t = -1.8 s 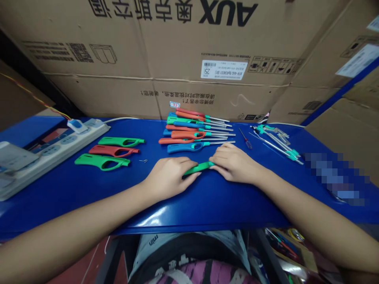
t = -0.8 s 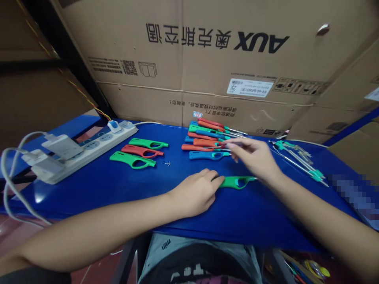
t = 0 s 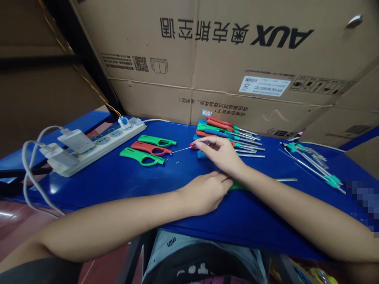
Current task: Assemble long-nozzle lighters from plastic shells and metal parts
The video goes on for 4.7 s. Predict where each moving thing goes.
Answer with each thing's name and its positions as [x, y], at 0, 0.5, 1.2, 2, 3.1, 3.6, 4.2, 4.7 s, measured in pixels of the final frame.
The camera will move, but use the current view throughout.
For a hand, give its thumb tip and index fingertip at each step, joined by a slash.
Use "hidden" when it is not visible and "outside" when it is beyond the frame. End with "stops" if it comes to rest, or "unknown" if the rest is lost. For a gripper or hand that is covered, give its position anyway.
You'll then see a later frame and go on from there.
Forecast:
green long-nozzle lighter: [240, 186] [249, 181] [256, 180] [256, 180] [256, 180] [251, 180] stops
small red-handled screwdriver: [193, 147] [249, 147] [254, 152] [262, 155] [266, 163] [260, 165] [255, 165] [257, 165]
tiny screw: [173, 153] [223, 157] [224, 165] [226, 170] [230, 182] hidden hidden hidden
left hand: [226, 192]/[238, 184] [233, 185]/[235, 166] [233, 168]/[231, 167] [234, 174]/[232, 174] [236, 188]/[231, 189] [237, 192]/[237, 174] [227, 186]/[234, 176] [228, 185]/[229, 182]
right hand: [196, 144]/[193, 145] [257, 134]/[252, 142] [259, 138]/[256, 145] [266, 137]/[261, 148] [251, 158]/[248, 154] [246, 165]/[244, 143] [242, 163]/[241, 143] [242, 167]/[238, 145]

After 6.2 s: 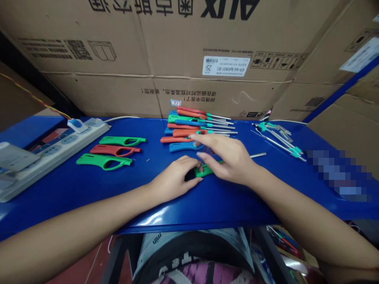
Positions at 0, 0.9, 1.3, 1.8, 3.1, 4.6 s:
right hand: [201, 155]/[189, 144] [205, 152]/[190, 144] [205, 153]/[190, 142] [207, 153]/[190, 146] [203, 157]/[192, 149] [202, 158]/[194, 151]

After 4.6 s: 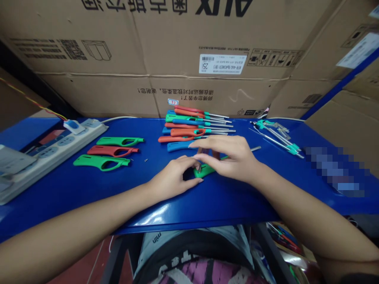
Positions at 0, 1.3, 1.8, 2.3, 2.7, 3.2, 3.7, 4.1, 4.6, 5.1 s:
small red-handled screwdriver: [200, 156] [200, 157] [200, 158] [200, 156] [201, 154] [200, 156] [200, 159] [200, 159] [201, 162] [201, 165]
right hand: [199, 157]/[190, 150] [197, 159]/[192, 149] [199, 154]/[190, 147] [201, 153]/[183, 140] [203, 149]/[186, 141] [199, 159]/[191, 152] [197, 158]/[195, 156] [198, 159]/[195, 156] [200, 156]/[190, 149] [199, 159]/[184, 157]

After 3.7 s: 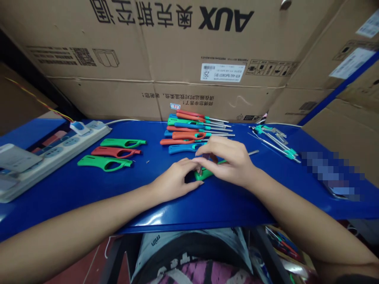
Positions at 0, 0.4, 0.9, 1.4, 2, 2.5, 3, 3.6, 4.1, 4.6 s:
green long-nozzle lighter: [210, 172] [210, 172] [210, 172] [211, 171] [210, 172] [210, 171] [220, 168] [198, 120] stops
small red-handled screwdriver: [201, 161] [202, 161] [205, 164] [204, 166] [204, 166] [202, 167] [250, 123] [260, 135] [250, 140] [251, 141]
left hand: [202, 182]/[201, 174] [202, 182]/[201, 174] [202, 182]/[201, 175] [202, 182]/[202, 174] [202, 182]/[202, 174] [202, 182]/[203, 173] [194, 176]/[202, 168] [181, 122]/[182, 115] [163, 118]/[164, 115] [109, 144]/[115, 139]
right hand: [198, 160]/[196, 158] [199, 161]/[196, 158] [201, 158]/[192, 152] [201, 161]/[186, 159] [203, 160]/[190, 155] [202, 162]/[187, 158] [244, 122]/[239, 119] [263, 131]/[258, 132] [251, 138]/[248, 134] [239, 135]/[231, 129]

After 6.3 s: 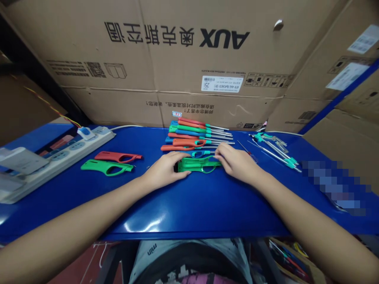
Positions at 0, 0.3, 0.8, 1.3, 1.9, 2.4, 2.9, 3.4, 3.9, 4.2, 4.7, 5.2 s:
green plastic shell half: [200, 166] [208, 176] [208, 180] [198, 180] [197, 178] [197, 178] [198, 179] [199, 180] [199, 180] [198, 180] [195, 181] [195, 181]
metal nozzle tube with wires: hidden hidden hidden [264, 137] [221, 155] [217, 159] [218, 175] [219, 179] [218, 179] [217, 179] [213, 182] [214, 183]
left hand: [190, 172]/[191, 159] [191, 171]/[191, 162] [200, 186]/[198, 174] [188, 185]/[188, 177] [194, 177]/[195, 157] [190, 168]/[190, 166] [193, 173]/[193, 172] [193, 176]/[196, 175] [193, 177]/[195, 177] [192, 178]/[194, 178] stops
right hand: [217, 157]/[217, 159] [218, 164]/[220, 168] [258, 149]/[255, 141] [267, 145]/[267, 144] [222, 159]/[221, 157] [216, 163]/[211, 158] [221, 177]/[214, 178] [221, 181]/[221, 180] [219, 179]/[220, 182] [218, 179]/[220, 182] [206, 188]/[203, 186] [206, 188]/[205, 189]

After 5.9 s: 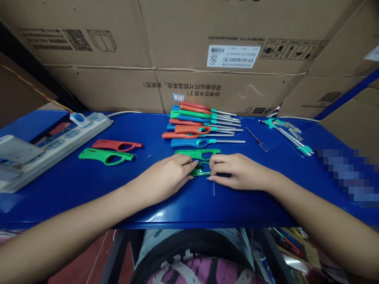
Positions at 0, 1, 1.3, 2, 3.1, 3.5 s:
green plastic shell half: [200, 170] [203, 171] [205, 170] [203, 170] [206, 165] [206, 168]
metal nozzle tube with wires: [220, 174] [221, 170] [222, 170] [222, 169] [238, 166] [238, 166]
left hand: [192, 175]/[199, 166] [195, 177]/[200, 168] [197, 178]/[204, 174] [196, 177]/[203, 177] [197, 173]/[205, 172] [196, 175]/[203, 172]
right hand: [211, 180]/[213, 180] [213, 172]/[213, 175] [216, 173]/[214, 175] [216, 174]/[216, 174] [270, 126]/[266, 121] [270, 129]/[266, 126]

